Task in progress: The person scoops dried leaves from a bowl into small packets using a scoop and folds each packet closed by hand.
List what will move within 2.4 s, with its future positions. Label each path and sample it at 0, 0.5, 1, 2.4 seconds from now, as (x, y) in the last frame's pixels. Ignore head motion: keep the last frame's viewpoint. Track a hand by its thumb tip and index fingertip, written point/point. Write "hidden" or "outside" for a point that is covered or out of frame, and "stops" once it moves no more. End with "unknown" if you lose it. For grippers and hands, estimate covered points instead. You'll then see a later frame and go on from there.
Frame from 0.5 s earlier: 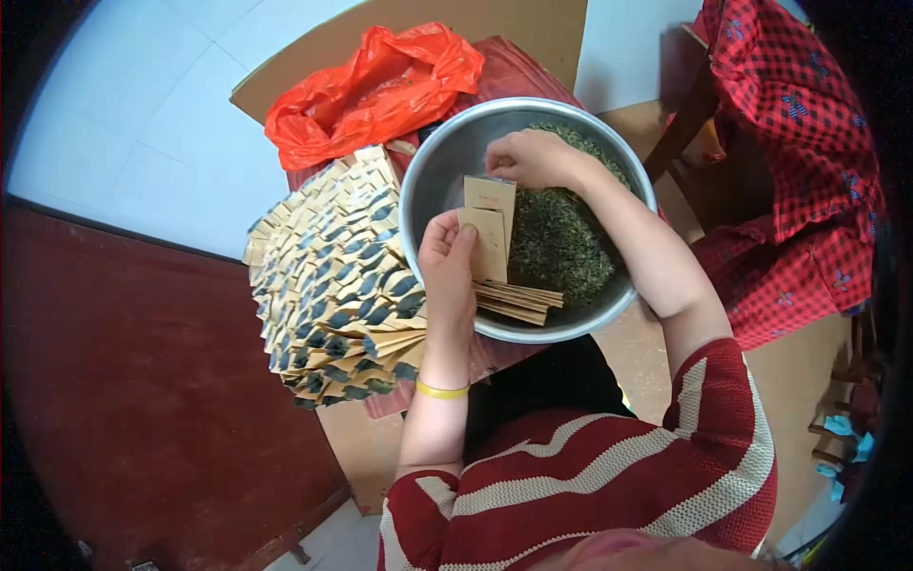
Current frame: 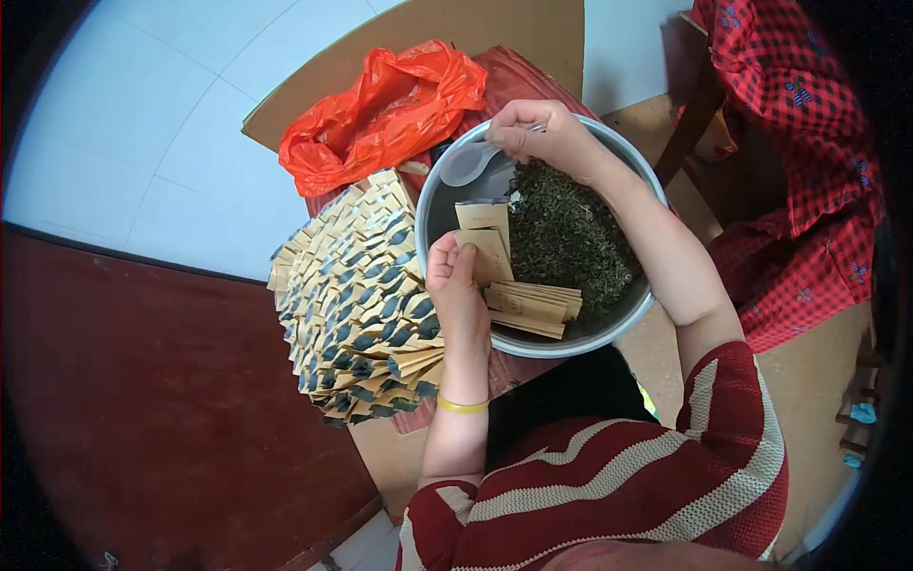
clear plastic scoop: (468, 161) (494, 173) hidden (496, 206)
small bunch of kraft paper packets: (485, 241) (482, 241) (493, 245) (510, 248)
left hand: (468, 246)/(462, 232) (464, 245)/(458, 231) (473, 245)/(468, 229) (519, 245)/(482, 214)
right hand: (494, 145)/(493, 143) (515, 156)/(510, 147) (499, 206)/(495, 205) (494, 179)/(493, 175)

